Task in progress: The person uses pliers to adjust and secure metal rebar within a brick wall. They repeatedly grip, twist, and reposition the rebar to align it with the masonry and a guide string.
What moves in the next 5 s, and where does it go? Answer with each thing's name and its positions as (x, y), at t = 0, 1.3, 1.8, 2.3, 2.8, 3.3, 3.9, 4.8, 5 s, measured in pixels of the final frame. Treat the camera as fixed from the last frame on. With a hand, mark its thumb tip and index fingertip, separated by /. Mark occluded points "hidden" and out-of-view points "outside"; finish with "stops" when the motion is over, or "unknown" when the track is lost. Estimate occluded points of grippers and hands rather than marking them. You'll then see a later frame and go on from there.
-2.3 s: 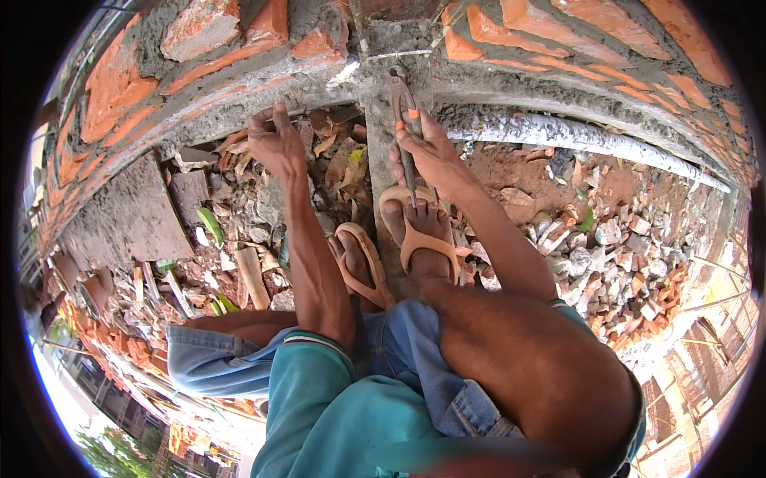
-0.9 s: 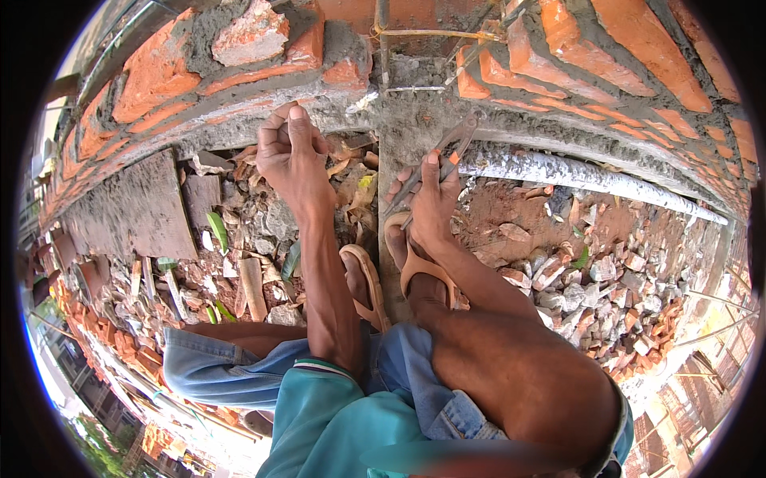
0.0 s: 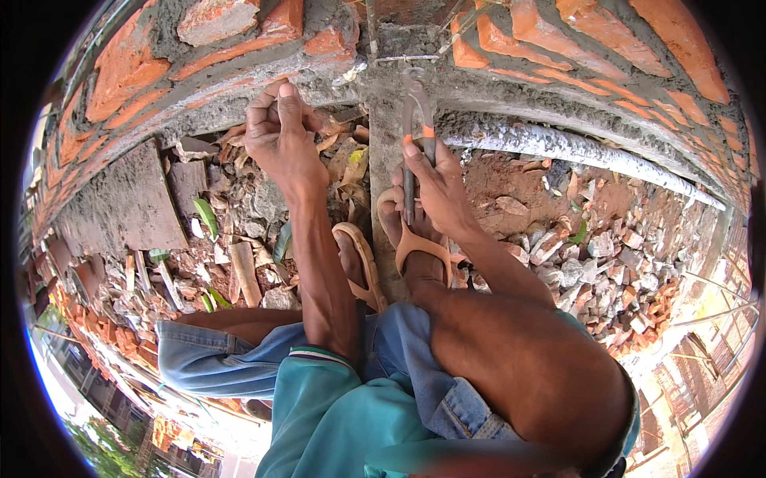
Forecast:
metal pliers with orange bands: (418, 134) (418, 136) (422, 144) (402, 179) (459, 113) (471, 111) (481, 130) (437, 110) (443, 115)
left hand: (288, 88)/(291, 87) (238, 104)/(240, 106) (245, 108)/(246, 109) (337, 89)/(339, 85) (446, 106)/(448, 106) (460, 95)/(462, 110) (478, 85)/(489, 105) (395, 89)/(387, 89) (398, 79)/(392, 79)
right hand: (404, 138)/(404, 145) (407, 134)/(401, 141) (418, 158)/(411, 163) (403, 188)/(403, 179) (448, 140)/(449, 131) (464, 116)/(463, 111) (472, 132)/(462, 137) (408, 132)/(427, 123) (431, 130)/(415, 120)

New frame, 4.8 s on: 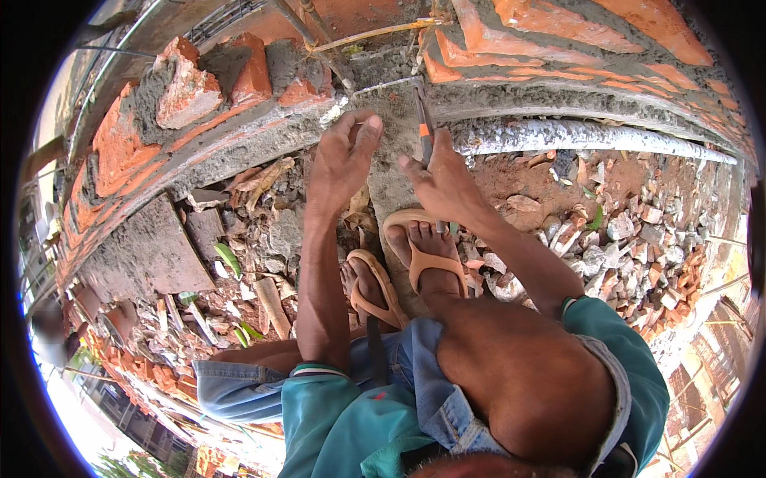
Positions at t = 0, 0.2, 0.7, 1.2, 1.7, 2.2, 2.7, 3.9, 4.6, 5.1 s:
metal pliers with orange bands: (425, 129) (430, 135) (449, 128) (450, 152) (428, 137) (451, 181) (457, 187) stops
left hand: (377, 119)/(372, 118) (378, 109)/(374, 107) (412, 120)/(410, 114) (404, 94)/(399, 81) (410, 91)/(398, 77) (422, 82)/(404, 76) (410, 83)/(407, 64) (418, 81)/(405, 82) (412, 78)/(414, 79) (400, 83)/(399, 80)
right hand: (400, 156)/(417, 143) (419, 153)/(404, 144) (439, 156)/(443, 143) (440, 171)/(445, 150) (415, 156)/(419, 143) (443, 200)/(448, 183) (448, 207)/(456, 185) (446, 196)/(448, 184) (453, 198)/(458, 189) (452, 197)/(455, 188)

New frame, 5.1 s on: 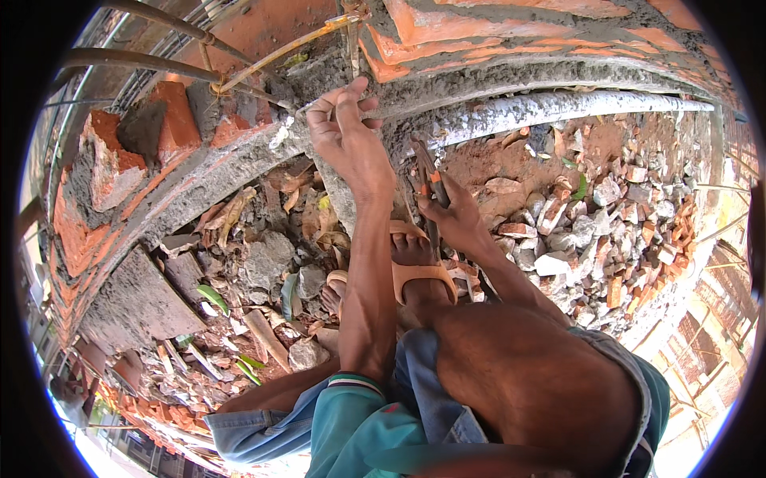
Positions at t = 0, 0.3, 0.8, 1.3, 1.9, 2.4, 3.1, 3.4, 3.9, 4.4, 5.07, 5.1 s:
metal pliers with orange bands: (429, 182) (431, 183) (429, 178) (388, 143) (393, 137) (408, 136) (439, 152) (461, 110) (381, 121) (441, 148) (467, 115) (465, 112)
left hand: (344, 90)/(343, 87) (342, 56)/(355, 76) (350, 76)/(346, 89) (354, 82)/(351, 84) (351, 99)/(356, 105) (333, 111)/(336, 111) (358, 111)/(368, 100) (409, 80)/(413, 74) (354, 123)/(339, 105) (418, 136)/(400, 101) (438, 88)/(437, 87) (437, 85)/(436, 85)
right hand: (423, 199)/(426, 188) (426, 202)/(427, 189) (421, 200)/(424, 177) (379, 170)/(383, 142) (382, 164)/(393, 127) (406, 174)/(403, 171) (450, 206)/(421, 139) (462, 160)/(446, 111) (344, 154)/(337, 124) (427, 183)/(418, 125) (464, 158)/(450, 115) (460, 155)/(446, 113)

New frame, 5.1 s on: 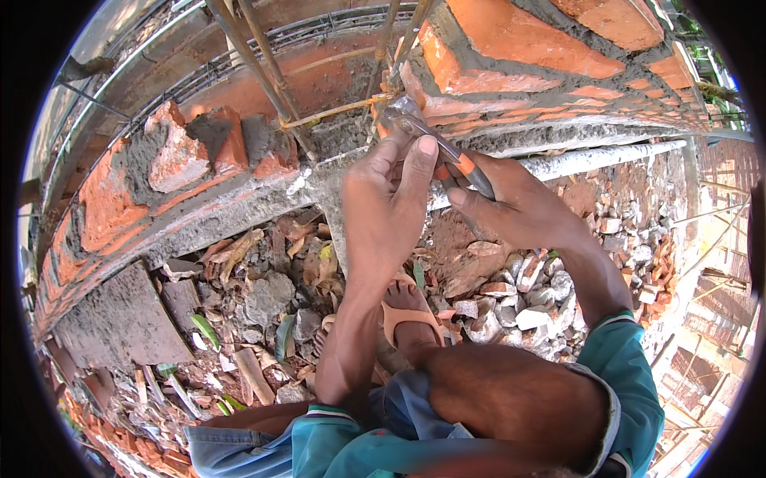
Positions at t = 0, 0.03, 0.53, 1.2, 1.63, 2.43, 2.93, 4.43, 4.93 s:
metal pliers with orange bands: (454, 165) (452, 163) (423, 182) (365, 175) (384, 203) (394, 244) (393, 243) (408, 238) (407, 241)
left hand: (435, 143)/(433, 145) (434, 141)/(433, 144) (402, 136)/(390, 137) (351, 120)/(336, 90) (380, 140)/(360, 125) (365, 98)/(361, 85) (394, 106)/(384, 91) (394, 103)/(403, 124) (318, 62)/(323, 71)
right hand: (451, 195)/(441, 167) (448, 193)/(438, 166) (417, 242)/(418, 253) (343, 208)/(340, 209) (387, 246)/(373, 221) (390, 286)/(374, 273) (388, 284)/(376, 277) (389, 281)/(377, 269) (398, 281)/(385, 267)

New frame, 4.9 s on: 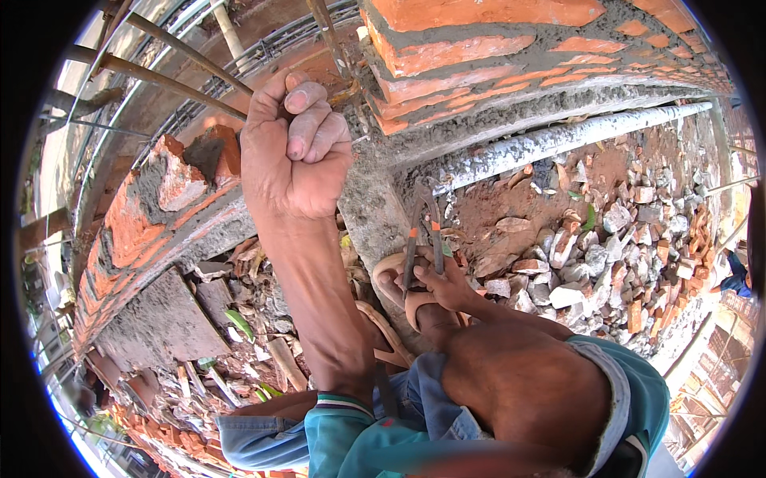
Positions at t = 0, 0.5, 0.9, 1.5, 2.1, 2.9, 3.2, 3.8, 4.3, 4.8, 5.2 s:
metal pliers with orange bands: (424, 228) (416, 230) (418, 227) (418, 228) (418, 229) (418, 229) (418, 228) (387, 209) (329, 207) (340, 203) (360, 185)
left hand: (283, 77)/(285, 85) (344, 107)/(305, 91) (363, 89)/(327, 83) (341, 87)/(328, 86) (331, 108)/(317, 90) (316, 83)/(305, 93) (333, 108)/(341, 145) (293, 275)/(278, 273) (315, 212)/(312, 203) (326, 212)/(325, 207) (351, 202)/(358, 199)
right hand: (416, 270)/(404, 256) (410, 272)/(400, 259) (411, 271)/(399, 261) (412, 269)/(401, 261) (411, 271)/(401, 261) (411, 271)/(401, 260) (411, 270)/(400, 260) (397, 256)/(384, 227) (330, 243)/(318, 231) (340, 228)/(332, 243) (379, 202)/(380, 223)

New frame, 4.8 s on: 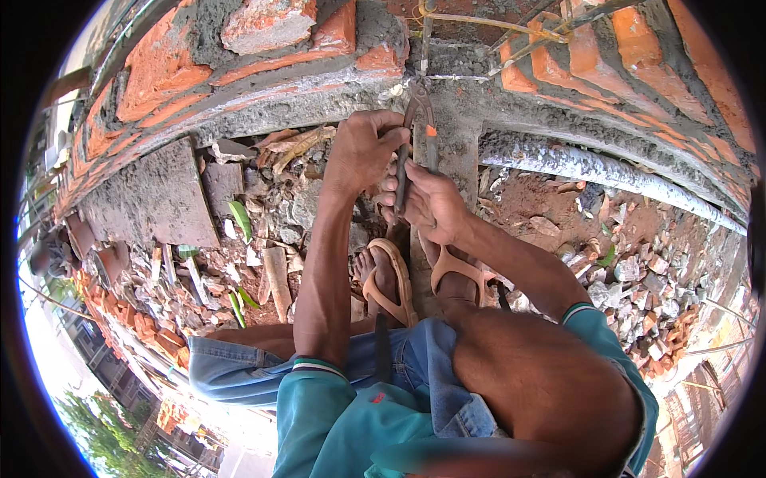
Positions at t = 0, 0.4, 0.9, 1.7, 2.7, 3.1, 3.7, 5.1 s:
metal pliers with orange bands: (420, 130) (462, 123) (468, 123) (474, 163) (448, 182) stops
left hand: (402, 133)/(400, 127) (433, 135)/(437, 135) (422, 95)/(415, 81) (428, 93)/(436, 88) (410, 94)/(409, 78) (411, 93)/(410, 76) (408, 77)/(413, 82) (397, 100)/(399, 91)
right hand: (409, 156)/(392, 168) (476, 152)/(463, 173) (484, 156)/(469, 141) (489, 204)/(482, 182) (429, 103)/(436, 70) (429, 99)/(424, 68) (444, 107)/(453, 68) (435, 96)/(434, 67)

